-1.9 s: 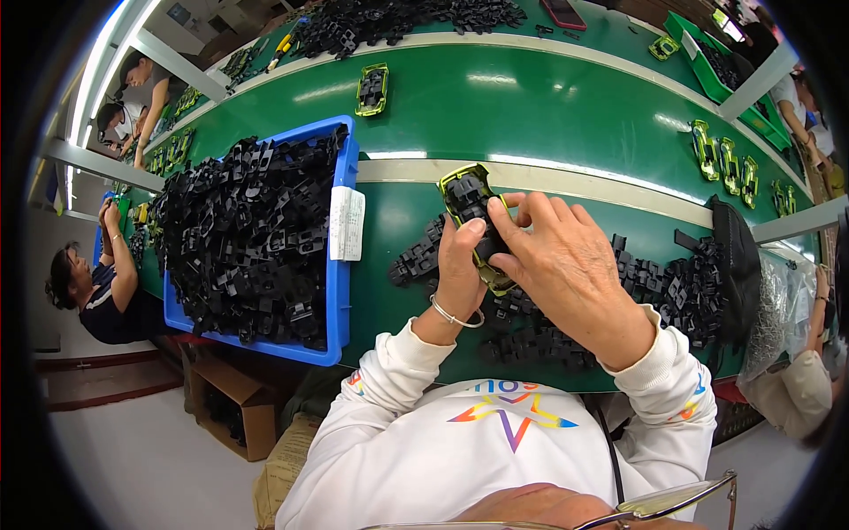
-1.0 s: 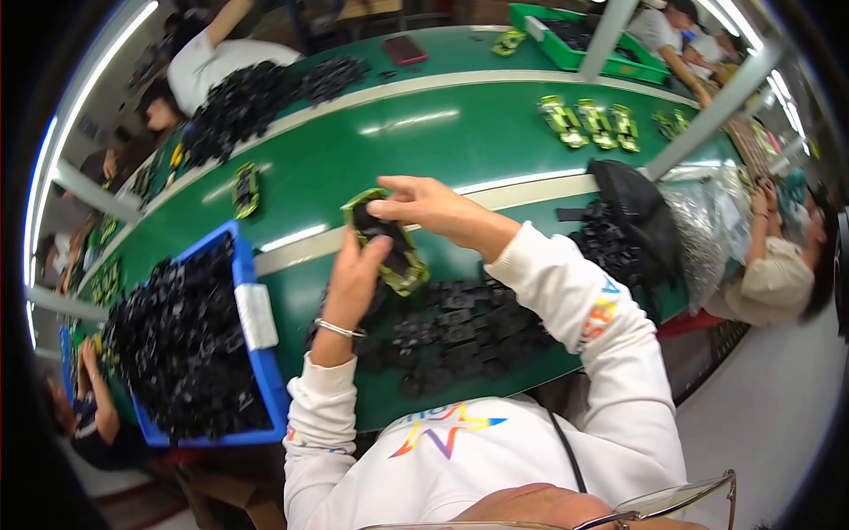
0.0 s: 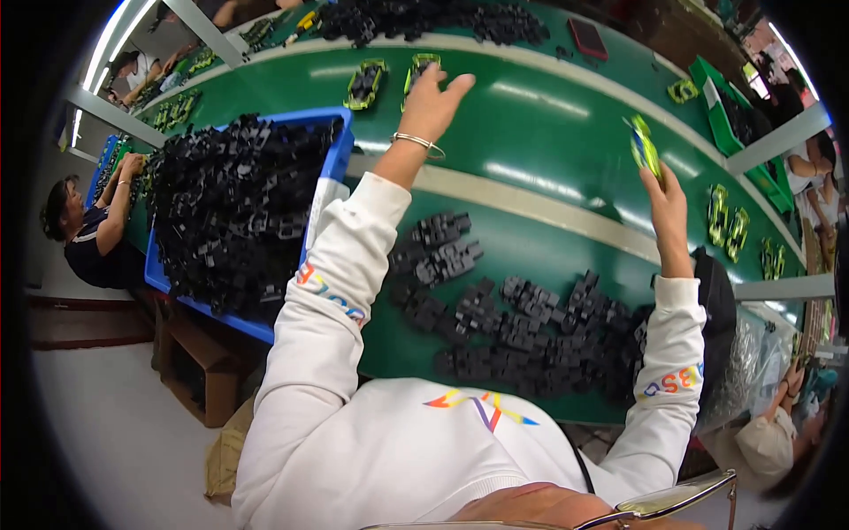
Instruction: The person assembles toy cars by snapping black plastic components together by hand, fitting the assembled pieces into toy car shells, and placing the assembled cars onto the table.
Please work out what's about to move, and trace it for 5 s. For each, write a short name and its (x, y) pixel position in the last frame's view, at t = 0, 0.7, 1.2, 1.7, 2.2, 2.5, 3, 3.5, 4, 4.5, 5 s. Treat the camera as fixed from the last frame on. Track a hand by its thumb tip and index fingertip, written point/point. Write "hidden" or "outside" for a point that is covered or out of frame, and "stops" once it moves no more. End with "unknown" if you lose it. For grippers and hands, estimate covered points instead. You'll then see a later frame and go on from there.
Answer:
lime green toy car shell: (645, 148) (346, 253) (392, 240) (416, 239) (410, 239) (423, 252) (448, 262) (482, 279) (481, 284) (498, 290) (503, 256)
black plastic car interior: (440, 228) (434, 239) (426, 236) (435, 225) (428, 227) (435, 233) (453, 241) (486, 264) (487, 269) (500, 277) (498, 240)
left hand: (470, 82)/(438, 73) (323, 221)/(357, 207) (375, 210)/(422, 190) (398, 213)/(452, 206) (391, 220)/(445, 207) (440, 236)/(459, 215) (464, 246)/(470, 217) (493, 269)/(497, 231) (494, 265)/(493, 226) (507, 279)/(505, 237) (497, 238)/(499, 212)
right hand: (642, 172)/(653, 164) (459, 246)/(442, 213) (449, 269)/(454, 212) (446, 266)/(456, 208) (442, 269)/(451, 213) (460, 280)/(468, 225) (485, 275)/(489, 223) (476, 223)/(474, 214) (489, 225)/(483, 219) (493, 228)/(497, 210) (531, 205)/(516, 190)

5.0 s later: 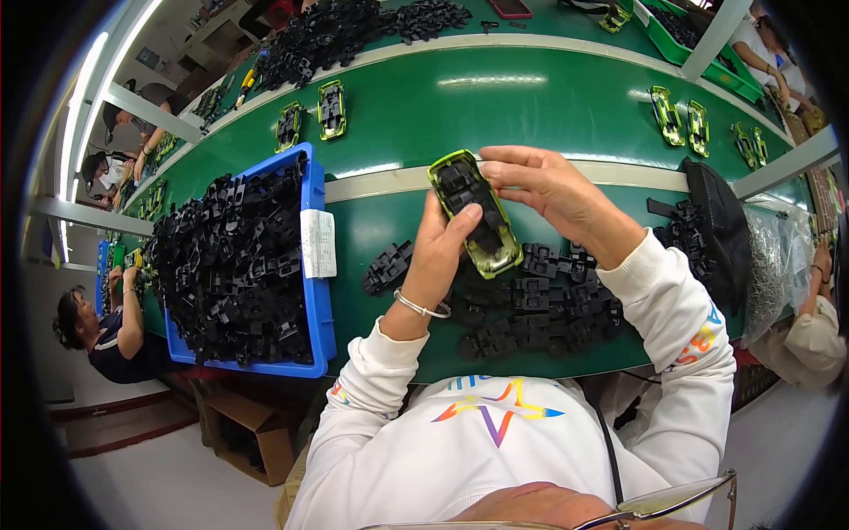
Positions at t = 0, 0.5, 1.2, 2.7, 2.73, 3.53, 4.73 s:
lime green toy car shell: (475, 213) (431, 145) (370, 108) (339, 119) stops
lime green toy car shell: (666, 115) (666, 115) (654, 114) (362, 256) (365, 254) (404, 225) (401, 231)
black plastic car interior: (471, 205) (429, 140) (368, 103) (338, 117) stops
black plastic car interior: (389, 268) (389, 268) (389, 268) (439, 240) (442, 231) (418, 218) (405, 220)
left hand: (474, 207)/(470, 184) (425, 135)/(432, 127) (379, 98)/(360, 96) (347, 238)/(381, 214) (348, 235)/(384, 210) (387, 219)/(435, 194) (414, 222)/(432, 203)
right hand: (493, 165)/(479, 159) (557, 173)/(540, 167) (651, 124)/(668, 116) (479, 241)/(461, 206) (483, 236)/(467, 199) (441, 251)/(443, 208) (453, 263)/(444, 215)

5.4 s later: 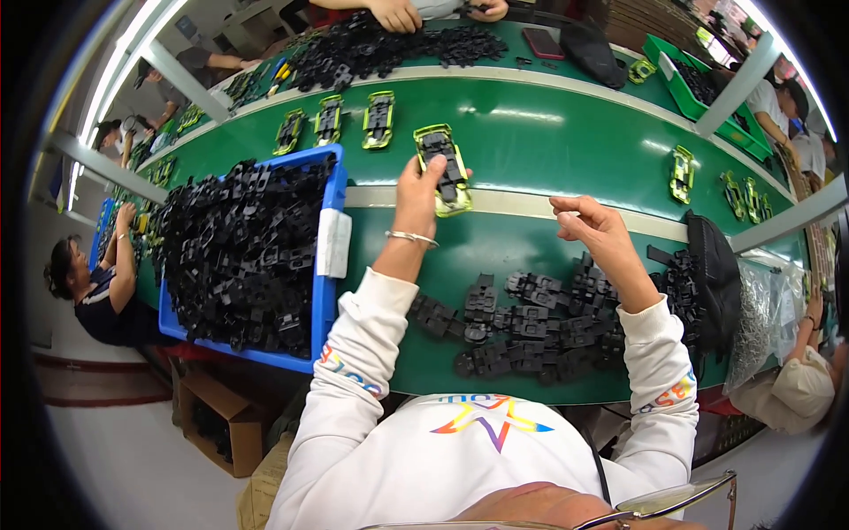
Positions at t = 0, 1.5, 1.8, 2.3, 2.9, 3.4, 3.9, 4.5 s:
lime green toy car shell: (443, 170) (381, 124) stops
lime green toy car shell: (682, 174) (370, 246) (338, 304) (404, 255) (424, 249) (418, 252) (432, 257) (440, 247)
black plastic car interior: (442, 163) (382, 122) stops
black plastic car interior: hidden hidden (381, 286) (422, 222) (424, 242) (417, 246) (425, 248) (435, 239)
left hand: (442, 157)/(444, 154) (334, 237)/(357, 214) (299, 293)/(334, 266) (366, 244)/(394, 228) (388, 243)/(426, 220) (377, 249)/(413, 216) (423, 253)/(434, 217) (435, 245)/(437, 205)
right hand: (561, 214)/(551, 202) (442, 255)/(428, 212) (413, 277)/(383, 263) (446, 239)/(433, 200) (441, 270)/(447, 216) (428, 280)/(434, 221) (455, 283)/(453, 232) (461, 261)/(453, 217)

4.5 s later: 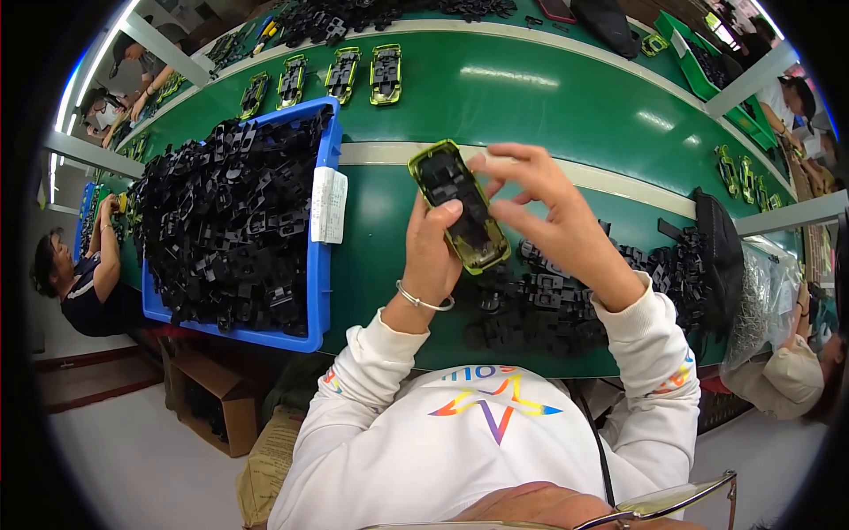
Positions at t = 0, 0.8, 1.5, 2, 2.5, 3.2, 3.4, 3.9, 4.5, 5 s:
lime green toy car shell: (459, 207) (484, 117) (409, 70) (401, 67) stops
lime green toy car shell: (727, 170) (727, 170) (723, 163) (688, 134) (402, 244) (356, 246) (388, 236) (459, 250) (447, 240) (451, 232)
black plastic car interior: (456, 199) (482, 111) (409, 66) (401, 65) stops
black plastic car interior: hidden (390, 140) (390, 140) (390, 140) (390, 140) (426, 142) (451, 167) (475, 213) (459, 229) (457, 229)
left hand: (458, 205)/(459, 161) (481, 110)/(461, 99) (400, 65)/(382, 55) (556, 166)/(547, 138) (380, 221)/(420, 201) (361, 230)/(392, 215) (387, 213)/(420, 199) (434, 216)/(465, 193) (409, 220)/(454, 189) (410, 219)/(457, 190)
right hand: (489, 224)/(482, 175) (559, 174)/(560, 150) (710, 172)/(728, 167) (682, 146)/(690, 142) (451, 141)/(424, 120) (440, 163)/(439, 131) (450, 203)/(472, 173) (503, 252)/(492, 193) (491, 267)/(484, 216) (487, 273)/(483, 217)

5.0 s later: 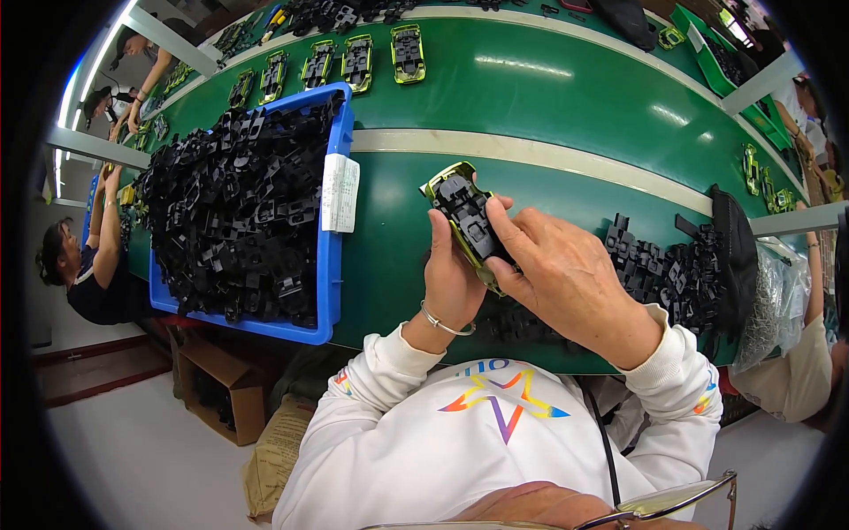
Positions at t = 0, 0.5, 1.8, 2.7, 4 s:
lime green toy car shell: (471, 225) (475, 229) (455, 222) (480, 228) (522, 254)
black plastic car interior: (472, 220) (472, 222) (471, 210) (480, 218) (520, 246)
left hand: (423, 209)/(473, 179) (439, 226)/(477, 183) (474, 203)/(491, 176) (486, 228)/(494, 180) (520, 248)/(505, 184)
right hand: (503, 267)/(501, 209) (517, 269)/(509, 215) (510, 252)/(488, 192) (519, 272)/(512, 228) (513, 205)/(511, 208)

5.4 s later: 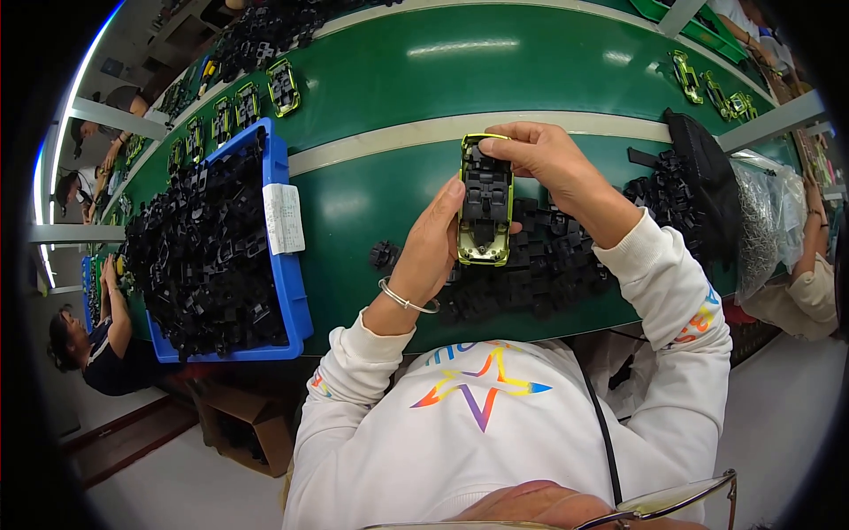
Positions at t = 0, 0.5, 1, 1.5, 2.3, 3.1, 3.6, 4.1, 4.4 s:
lime green toy car shell: (486, 199) (503, 196) (373, 80) (312, 78) (283, 81) stops
black plastic car interior: (486, 192) (502, 188) (371, 76) (311, 71) (284, 78) stops
left hand: (471, 187)/(487, 169) (508, 201)/(503, 171) (379, 79)/(363, 73) (317, 74)/(302, 75) (430, 240)/(418, 198) (448, 285)/(436, 229) outside outside outside/(257, 528)
right hand: (483, 144)/(481, 140) (502, 142)/(496, 131) (571, 146)/(560, 129) (609, 165)/(593, 153) (526, 228)/(513, 190) (545, 229)/(531, 195) (537, 223)/(525, 186) (531, 223)/(520, 183) (537, 216)/(526, 179)

